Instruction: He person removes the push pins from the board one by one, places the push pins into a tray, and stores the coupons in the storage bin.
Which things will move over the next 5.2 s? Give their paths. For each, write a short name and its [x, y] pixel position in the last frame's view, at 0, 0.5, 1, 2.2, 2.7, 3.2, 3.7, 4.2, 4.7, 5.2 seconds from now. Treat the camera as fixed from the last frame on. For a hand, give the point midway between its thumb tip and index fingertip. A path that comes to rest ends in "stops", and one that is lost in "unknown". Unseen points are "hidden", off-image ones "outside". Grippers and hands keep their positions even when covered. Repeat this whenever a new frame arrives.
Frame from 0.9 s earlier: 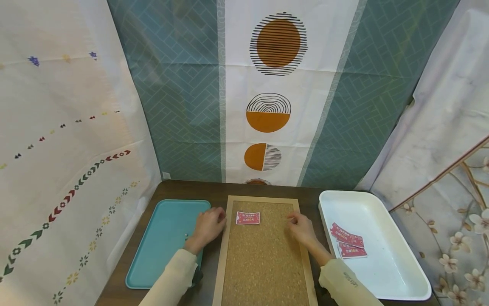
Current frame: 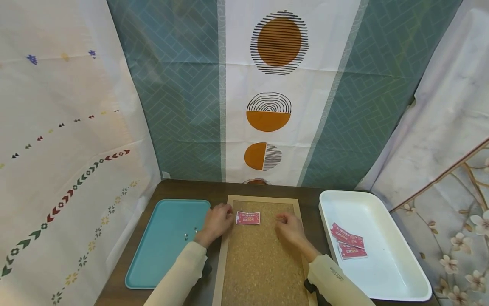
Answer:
left hand: [230, 214] [236, 214] [238, 214] [246, 215] stops
right hand: [276, 221] [271, 218] [267, 217] [257, 217] stops

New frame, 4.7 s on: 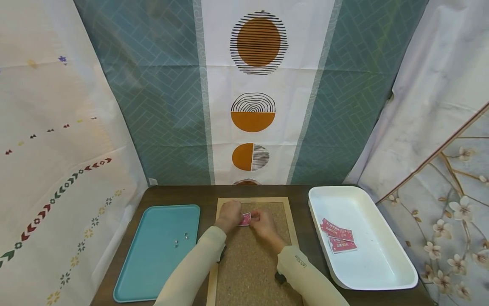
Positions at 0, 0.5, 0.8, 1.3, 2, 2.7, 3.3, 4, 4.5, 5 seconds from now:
pink coupon: [245, 219] [245, 220] [245, 219] [244, 220] [246, 217] [255, 214] [258, 213] [266, 211] [275, 209] [283, 210]
left hand: [238, 217] [237, 217] [238, 216] [237, 216] [237, 215] [234, 213] [230, 212] [226, 212] [223, 211] [218, 213]
right hand: [248, 220] [248, 220] [248, 220] [248, 220] [254, 216] [264, 210] [267, 209] [276, 205] [284, 204] [292, 204]

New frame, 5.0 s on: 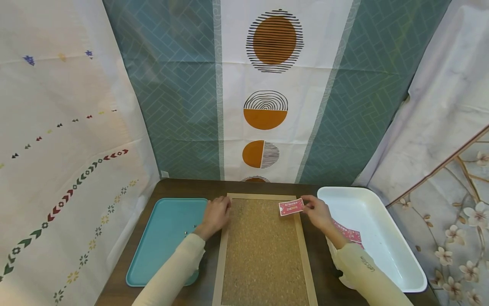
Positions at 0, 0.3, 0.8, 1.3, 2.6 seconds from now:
pink coupon: [291, 207] [297, 207] [305, 207] [313, 207] [344, 224]
left hand: [227, 208] [224, 209] [218, 211] [212, 214] [194, 220]
right hand: [301, 202] [306, 202] [316, 202] [325, 203] [357, 223]

